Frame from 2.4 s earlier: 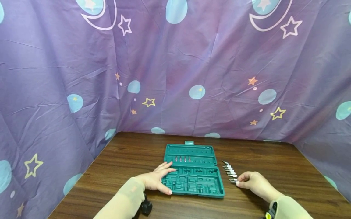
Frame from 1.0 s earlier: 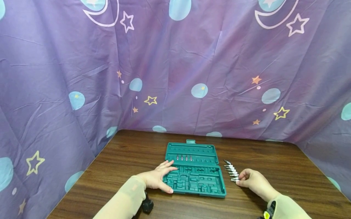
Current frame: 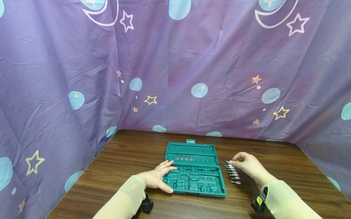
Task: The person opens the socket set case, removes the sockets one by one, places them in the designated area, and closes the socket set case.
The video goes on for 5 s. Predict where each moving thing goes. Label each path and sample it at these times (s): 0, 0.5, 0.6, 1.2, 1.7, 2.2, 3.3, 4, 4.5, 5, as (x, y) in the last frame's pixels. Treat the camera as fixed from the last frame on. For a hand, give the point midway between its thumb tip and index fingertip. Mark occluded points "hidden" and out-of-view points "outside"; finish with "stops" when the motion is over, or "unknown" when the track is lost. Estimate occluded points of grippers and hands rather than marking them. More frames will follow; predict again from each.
chrome bit socket: (191, 158) (191, 158) (191, 158) (191, 159) (191, 158) (191, 157) (191, 154) (212, 154) (228, 164) (235, 177)
right hand: (234, 161) (201, 151) (198, 153) (196, 157) (196, 158) (196, 158) (198, 153) (216, 153) (232, 163) (239, 176)

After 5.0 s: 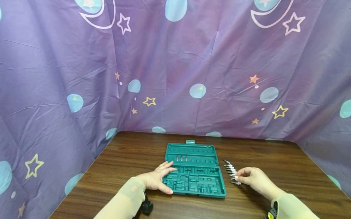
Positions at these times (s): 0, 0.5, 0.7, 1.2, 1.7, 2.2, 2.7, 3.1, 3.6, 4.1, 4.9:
chrome bit socket: (235, 177) (237, 185) stops
right hand: (238, 175) (241, 184) (241, 183) (241, 182) (241, 181) (224, 165) (194, 153) (191, 157) (193, 158) (192, 158) (191, 155)

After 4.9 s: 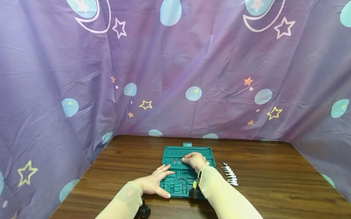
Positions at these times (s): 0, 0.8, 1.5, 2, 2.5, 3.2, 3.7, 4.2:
chrome bit socket: (183, 159) (204, 163) (225, 173) (233, 185) stops
right hand: (189, 157) (210, 164) (229, 171) (237, 183) (239, 186) (239, 185) (227, 171) (193, 156)

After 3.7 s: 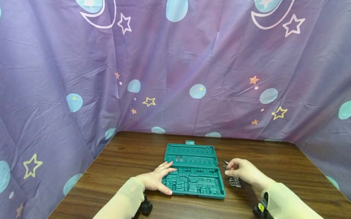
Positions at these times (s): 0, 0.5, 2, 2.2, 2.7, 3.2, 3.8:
chrome bit socket: (182, 159) (182, 159) (181, 159) (181, 158) (181, 158) (180, 156) (188, 152)
right hand: (229, 170) (195, 154) (186, 157) (186, 157) (185, 157) (186, 154) (193, 151)

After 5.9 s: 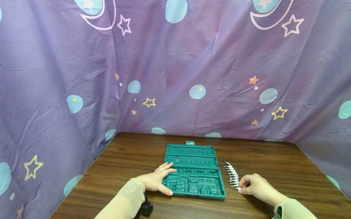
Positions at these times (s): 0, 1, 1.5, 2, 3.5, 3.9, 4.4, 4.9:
chrome bit socket: (177, 159) (177, 159) (177, 159) (177, 159) (177, 159) (177, 158) (179, 155) (184, 153)
right hand: (242, 187) (242, 187) (227, 165) (190, 155) (182, 158) (182, 157) (184, 154) (189, 152)

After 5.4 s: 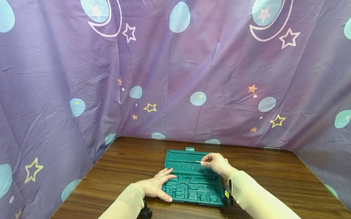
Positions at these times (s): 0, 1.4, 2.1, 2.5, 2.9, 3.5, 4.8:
chrome bit socket: (201, 162) (237, 194) (239, 199) (238, 199) (238, 199) (237, 199) hidden
right hand: (206, 161) (241, 192) (243, 198) (243, 197) (242, 197) (241, 194) (216, 148)

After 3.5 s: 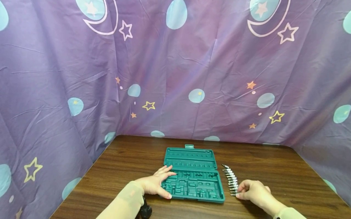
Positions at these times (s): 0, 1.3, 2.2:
left hand: (179, 182) (179, 182) (187, 175)
right hand: (240, 190) (215, 145) (221, 159)

